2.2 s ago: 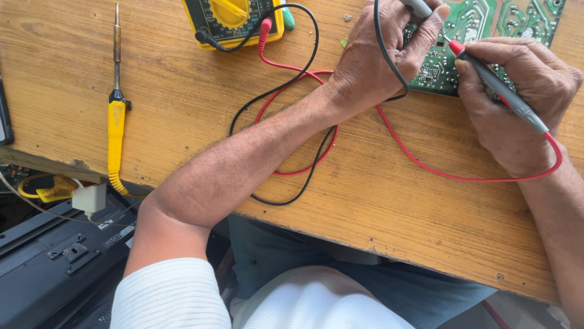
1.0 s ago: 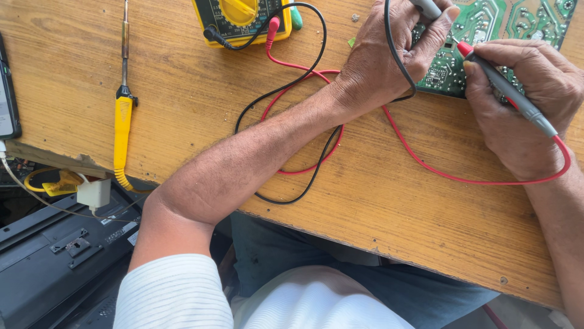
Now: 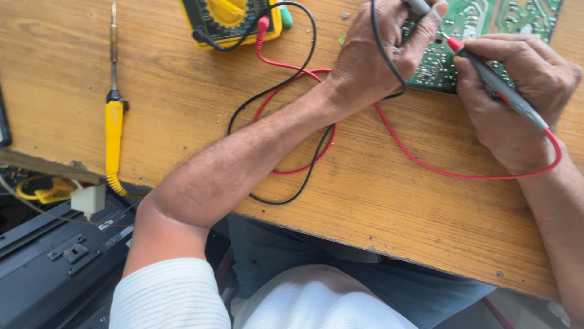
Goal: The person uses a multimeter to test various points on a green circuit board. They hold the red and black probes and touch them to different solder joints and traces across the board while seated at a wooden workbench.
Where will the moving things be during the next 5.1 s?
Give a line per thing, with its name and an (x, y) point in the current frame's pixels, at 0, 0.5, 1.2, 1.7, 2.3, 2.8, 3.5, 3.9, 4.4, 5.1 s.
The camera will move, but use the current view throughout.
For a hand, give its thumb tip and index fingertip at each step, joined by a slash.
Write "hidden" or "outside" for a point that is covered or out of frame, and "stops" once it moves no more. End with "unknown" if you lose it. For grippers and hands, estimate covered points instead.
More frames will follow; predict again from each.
red and grey multimeter probe: (496, 83) (493, 85) (493, 83) (493, 81) (494, 85) (492, 84) (496, 84) (506, 77) (505, 73) (501, 74)
left hand: (441, 13)/(424, 23) (437, 15)/(429, 16) (440, 14)/(426, 21) (444, 10)/(433, 16) (436, 13)/(426, 20) (438, 13)/(424, 22) (443, 12)/(433, 15) (438, 14)/(434, 13) (434, 16)/(429, 12) (434, 15)/(423, 19)
right hand: (473, 69)/(475, 60) (468, 70)/(470, 61) (470, 70)/(470, 60) (469, 70)/(469, 61) (469, 70)/(469, 61) (471, 65)/(471, 58) (465, 66)/(474, 59) (475, 69)/(490, 59) (474, 67)/(482, 56) (468, 64)/(472, 51)

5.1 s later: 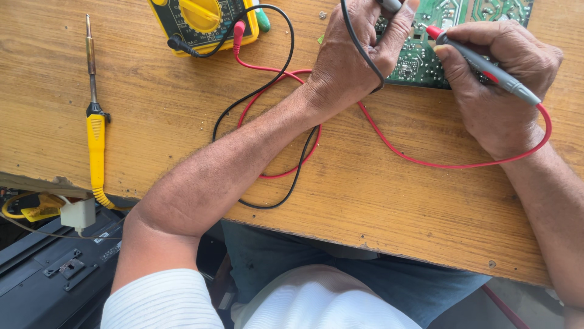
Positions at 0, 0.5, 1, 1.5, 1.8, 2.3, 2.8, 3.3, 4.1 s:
right hand: (450, 57)/(453, 43) (449, 57)/(453, 46) (456, 64)/(459, 51) (459, 57)/(461, 48) (454, 51)/(459, 48) (456, 54)/(457, 46) (461, 52)/(459, 47) (461, 54)/(460, 48) (462, 61)/(460, 53)

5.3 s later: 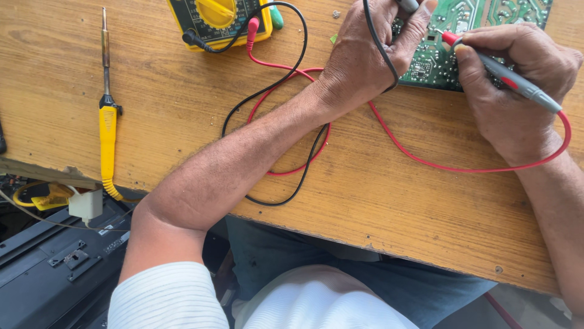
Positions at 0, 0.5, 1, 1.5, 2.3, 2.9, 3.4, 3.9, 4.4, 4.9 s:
red and grey multimeter probe: (501, 72) (499, 71) (498, 73) (502, 72) (497, 76) (482, 79) (482, 80) (483, 79) (484, 79) (488, 79)
left hand: (433, 8)/(416, 16) (431, 10)/(424, 12) (434, 8)/(417, 16) (434, 9)/(416, 19) (435, 9)/(416, 20) (436, 12)/(417, 23) (437, 12)/(418, 20) (439, 11)/(426, 15) (439, 10)/(424, 15) (433, 9)/(424, 6)
right hand: (472, 60)/(473, 54) (473, 60)/(472, 53) (470, 58)/(469, 49) (472, 60)/(473, 55) (466, 56)/(469, 51) (456, 60)/(457, 53) (458, 62)/(459, 57) (461, 61)/(459, 57) (463, 62)/(461, 55) (469, 62)/(467, 57)

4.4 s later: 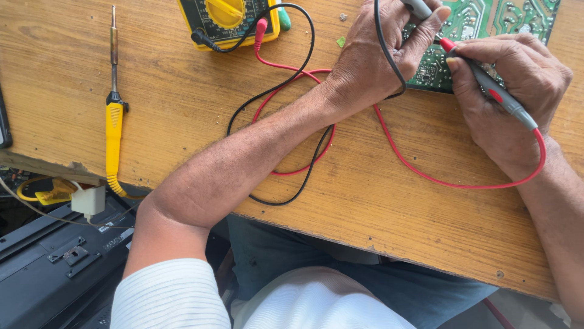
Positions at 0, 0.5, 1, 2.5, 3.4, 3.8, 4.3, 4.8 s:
red and grey multimeter probe: (488, 84) (493, 85) (492, 86) (504, 82) (521, 83) (526, 80) (500, 92) (487, 90)
left hand: (446, 15)/(431, 20) (439, 14)/(430, 11) (438, 12)/(421, 19) outside outside outside stops
right hand: (468, 67)/(467, 61) (474, 67)/(472, 63) (472, 69)/(471, 65) (486, 63)/(491, 60) (500, 52)/(500, 53) (497, 57)/(505, 46) (468, 78)/(477, 71) (468, 68)/(470, 61)

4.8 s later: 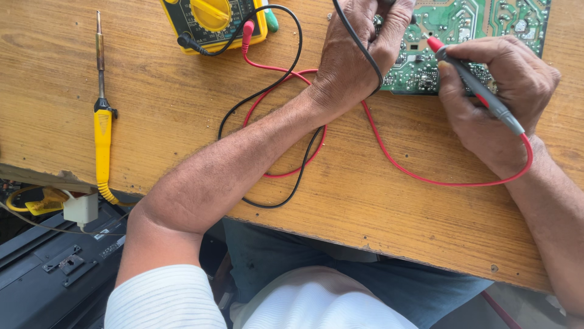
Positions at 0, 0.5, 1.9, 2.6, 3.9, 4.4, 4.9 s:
green circuit board: (461, 37) (459, 38) (462, 38) (472, 41) stops
left hand: outside outside/(403, 3) outside/(400, 6) (412, 2)/(408, 5) (412, 8)/(408, 5) (415, 8)/(409, 11) (413, 5)/(408, 3)
right hand: (456, 64)/(458, 57) (461, 65)/(461, 67) (463, 66)/(464, 68) (457, 68)/(455, 62) (447, 73)/(447, 67) (450, 74)/(449, 68) (451, 73)/(451, 66)

